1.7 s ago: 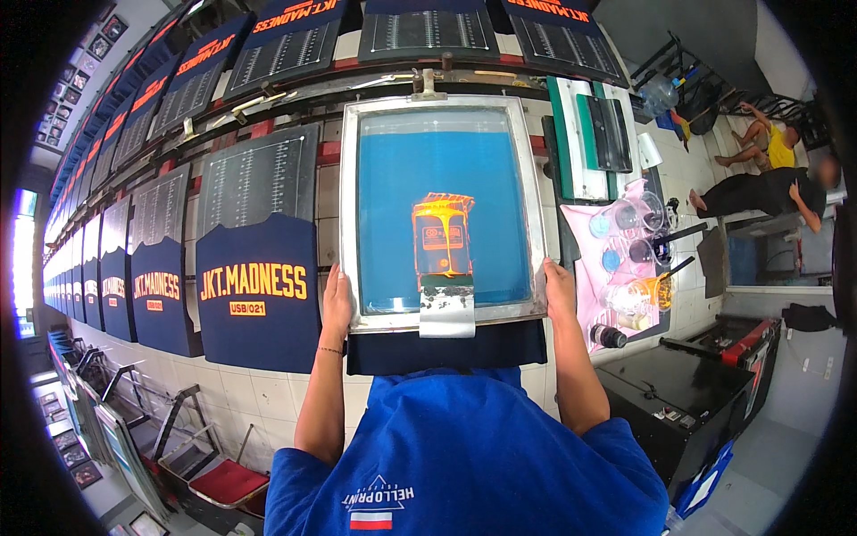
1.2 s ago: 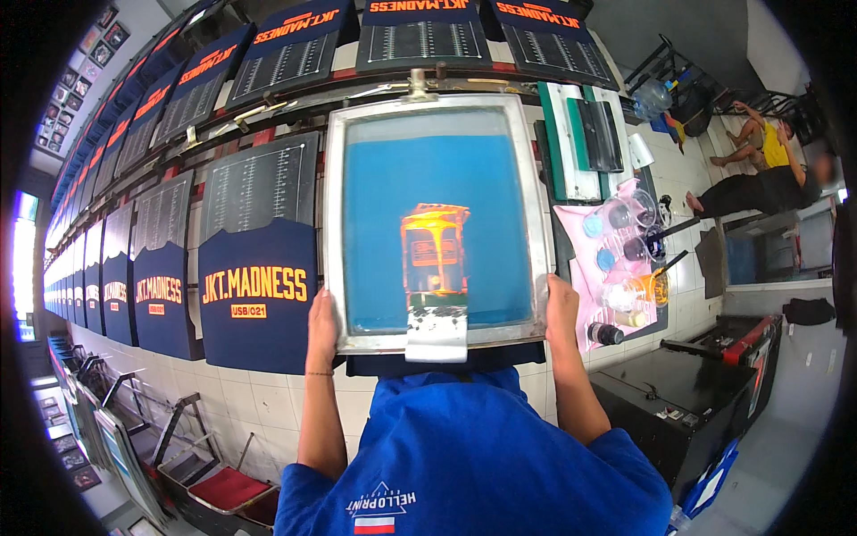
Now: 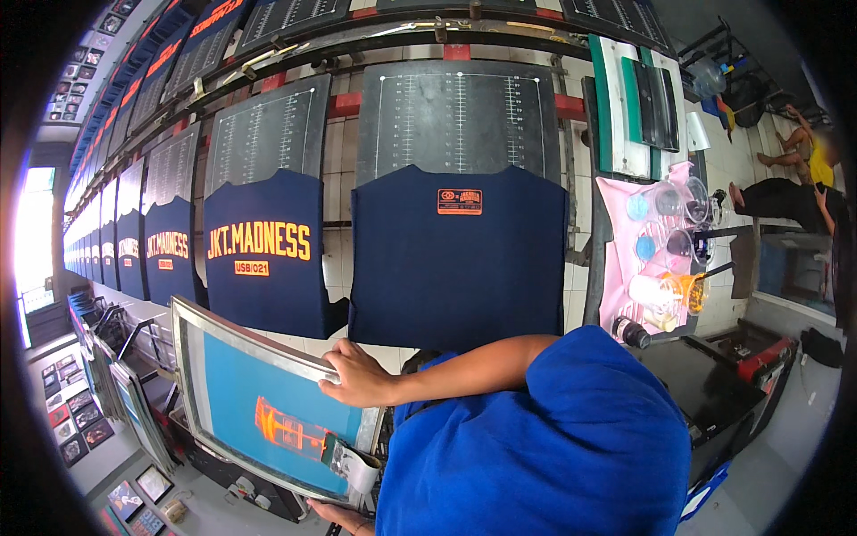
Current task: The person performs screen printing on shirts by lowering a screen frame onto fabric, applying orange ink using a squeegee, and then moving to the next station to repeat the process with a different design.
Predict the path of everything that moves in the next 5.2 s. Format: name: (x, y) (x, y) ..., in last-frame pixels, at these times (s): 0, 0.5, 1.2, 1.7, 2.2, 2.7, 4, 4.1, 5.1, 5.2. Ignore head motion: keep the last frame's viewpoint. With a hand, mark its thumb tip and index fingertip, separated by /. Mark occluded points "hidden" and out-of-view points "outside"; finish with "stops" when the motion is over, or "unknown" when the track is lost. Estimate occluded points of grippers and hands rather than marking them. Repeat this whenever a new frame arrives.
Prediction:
aluminium screen frame with blue mesh: (279, 409) (283, 389) (268, 382) (428, 172) (474, 135) (489, 144) (470, 137) stops
navy shirt with orange lettering: (264, 255) (264, 255) (264, 255) (264, 255) (264, 255) (264, 255) (143, 185) (136, 186) (275, 231) (278, 233)
left hand: (305, 499)/(309, 485) (310, 478)/(316, 466) (291, 476)/(295, 463) (317, 266)/(325, 260) (361, 191)/(366, 201) (248, 247)/(245, 239) (62, 256)/(59, 245) (59, 265)/(55, 254) (220, 275)/(243, 276) (224, 287)/(237, 288)
right hand: (323, 383)/(330, 364) (337, 386)/(341, 362) (339, 389)/(340, 359) (556, 242)/(557, 240) (585, 210)/(578, 216) (596, 234)/(599, 225) (120, 58)/(127, 58) (115, 56)/(121, 57) (291, 312)/(297, 302) (317, 329)/(324, 329)

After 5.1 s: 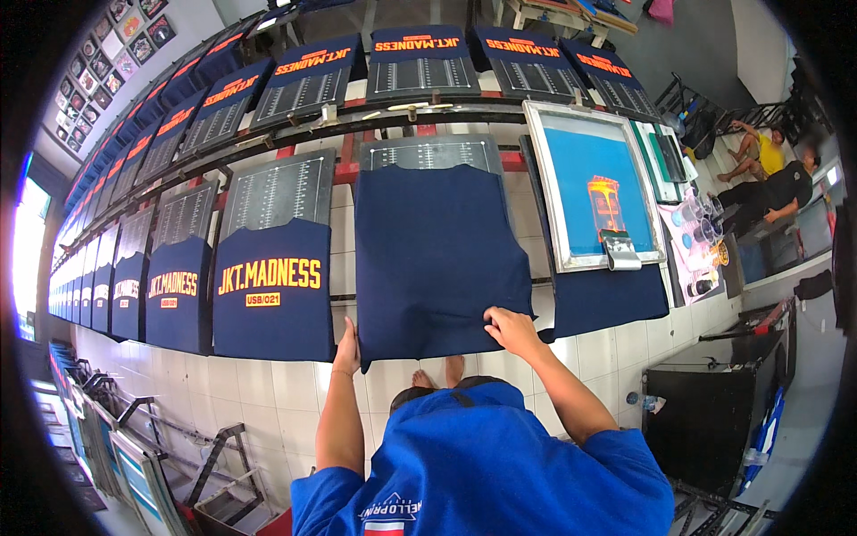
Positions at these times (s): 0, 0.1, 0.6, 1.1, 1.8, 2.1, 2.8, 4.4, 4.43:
navy shirt with orange lettering: (439, 264) (443, 265) (444, 278) (450, 289) (448, 293) (446, 291) (443, 278) (429, 281) (429, 281)
left hand: (348, 317)/(371, 322) (353, 331)/(363, 335) (348, 357)/(352, 353) (355, 369)/(356, 372) (395, 232)/(391, 224) (398, 238)/(393, 236) (395, 219)/(386, 221) (237, 369)/(232, 367) (230, 361)/(226, 359)
right hand: (486, 330)/(490, 320) (510, 343)/(515, 343) (541, 334)/(549, 336) (540, 345)/(539, 349) (490, 236)/(496, 226) (486, 237)/(492, 231) (481, 211)/(489, 210) (465, 245)/(487, 227) (447, 253)/(465, 235)

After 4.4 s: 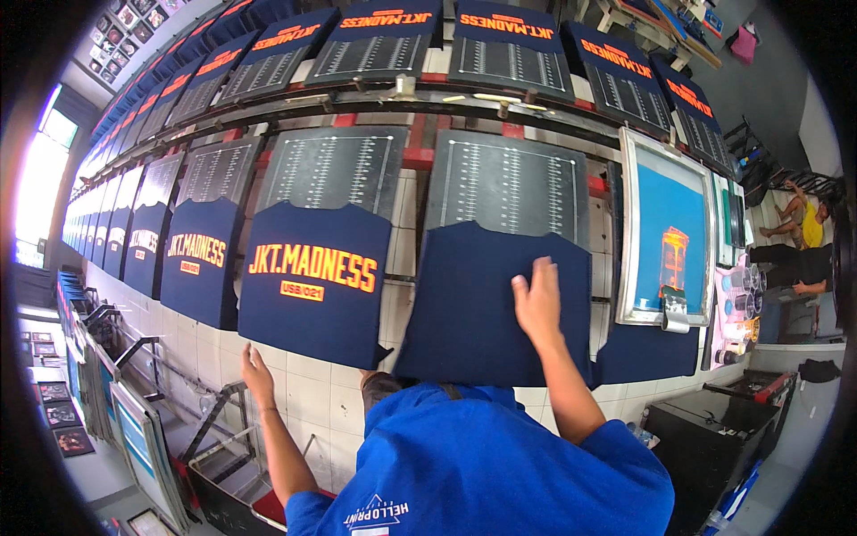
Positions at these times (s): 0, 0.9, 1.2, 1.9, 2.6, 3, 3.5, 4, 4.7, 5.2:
navy shirt with orange lettering: (315, 281) (277, 272) (222, 143) (317, 281) (328, 289) (328, 293) (326, 298) (320, 287) (328, 291) (329, 292)
left hand: (253, 350)/(248, 344) (283, 353)/(285, 344) (141, 176)/(141, 171) (243, 358)/(242, 337) (246, 343)/(245, 335) (251, 329)/(246, 326) (284, 247)/(277, 245) (278, 221)/(276, 221) (252, 315)/(245, 311) (243, 318)/(239, 317)
right hand: (518, 281)/(539, 264) (242, 273)/(240, 276) outside (390, 335)/(389, 330) (393, 353)/(400, 350) (398, 349)/(406, 349) (370, 261)/(395, 259) (370, 225)/(384, 224) (383, 334)/(408, 330) (397, 340)/(406, 340)

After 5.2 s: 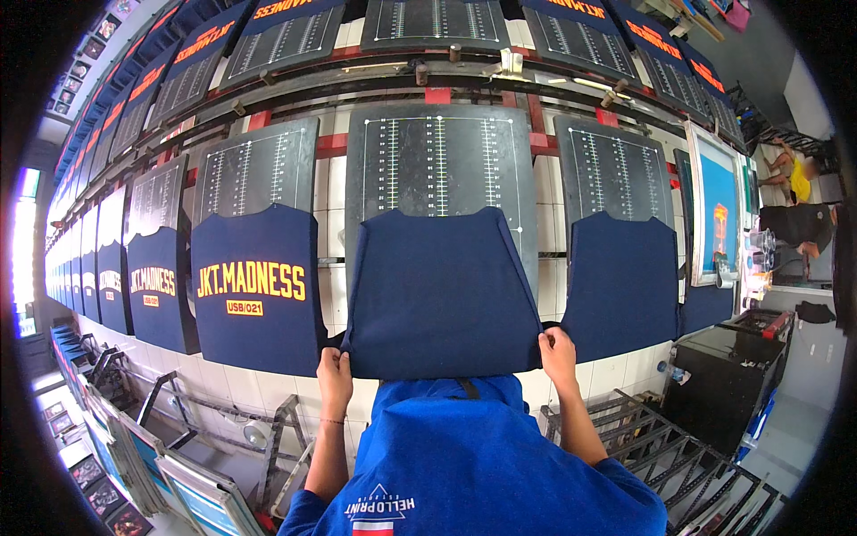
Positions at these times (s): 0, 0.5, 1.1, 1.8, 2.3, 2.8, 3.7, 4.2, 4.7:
navy shirt with orange lettering: (256, 291) (256, 291) (256, 291) (256, 291) (256, 291) (247, 296) (148, 246) (145, 291) (261, 280)
left hand: (346, 352)/(338, 352) (358, 231)/(350, 233) (366, 275)/(353, 249) (299, 398)/(284, 387) (200, 334)/(195, 326) (207, 364)/(217, 358) (174, 287)/(175, 284) (129, 366)/(124, 358) (212, 342)/(213, 324)
right hand: (542, 333)/(548, 331) (524, 229)/(544, 213) (471, 269)/(489, 239) (506, 246)/(529, 220) (394, 249)/(416, 240) (215, 397)/(230, 383) (67, 147)/(72, 174) (288, 288)/(279, 257) (339, 343)/(342, 336)

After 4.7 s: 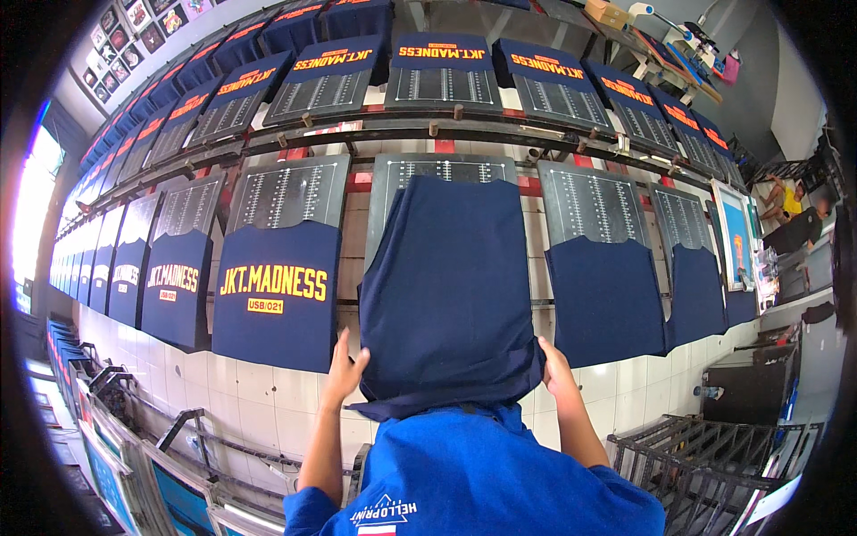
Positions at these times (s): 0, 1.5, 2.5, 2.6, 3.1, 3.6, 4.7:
navy shirt with orange lettering: (451, 291) (446, 327) (445, 305) stops
left hand: (366, 360)/(355, 344) (351, 362)/(345, 361) (360, 247)/(353, 244) (362, 250)/(355, 247) (352, 288)/(351, 292) (344, 344)/(342, 350) (356, 252)/(349, 252)
right hand: (539, 341)/(531, 341) (536, 361)/(538, 358) (523, 248)/(529, 250) (522, 250)/(528, 252) (532, 281)/(539, 284) (547, 330)/(549, 336) (533, 252)/(535, 257)

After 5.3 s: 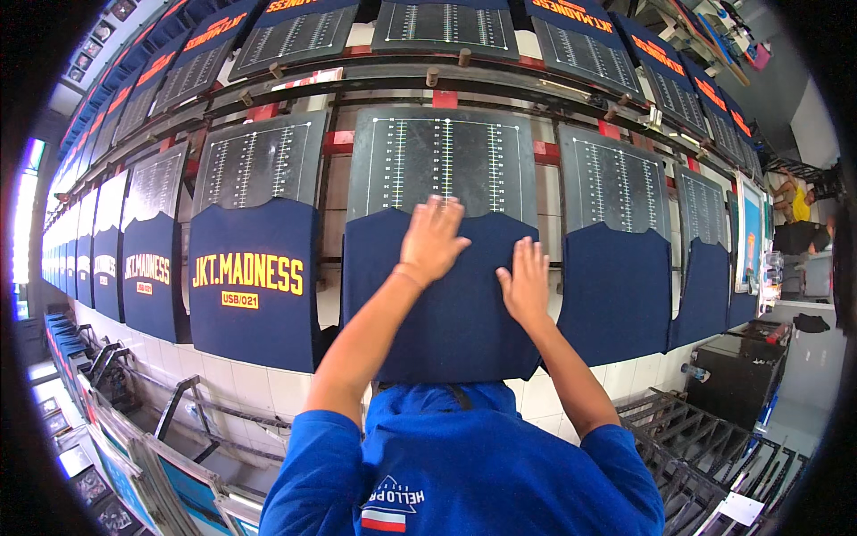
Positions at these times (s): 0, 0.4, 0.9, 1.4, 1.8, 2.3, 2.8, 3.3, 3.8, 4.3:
navy shirt with orange lettering: (252, 283) (252, 283) (252, 283) (264, 281) (217, 292) (227, 247) (166, 209) (248, 283) (276, 281) (264, 287)
left hand: (462, 240)/(454, 207) (361, 301)/(337, 278) (270, 391)/(257, 381) (183, 308)/(197, 305) (177, 363)/(194, 370) (198, 293)/(199, 289) (87, 334)/(79, 321) (191, 353)/(191, 337) (205, 325)/(219, 324) (196, 297)/(214, 300)
right hand: (501, 269)/(520, 243) (363, 264)/(382, 224) (500, 246)/(533, 227) (249, 320)/(257, 302) (191, 385)/(204, 380) (85, 152)/(89, 150) (199, 143)/(224, 120) (350, 330)/(355, 319) (380, 385)/(379, 382) (326, 326)/(339, 316)

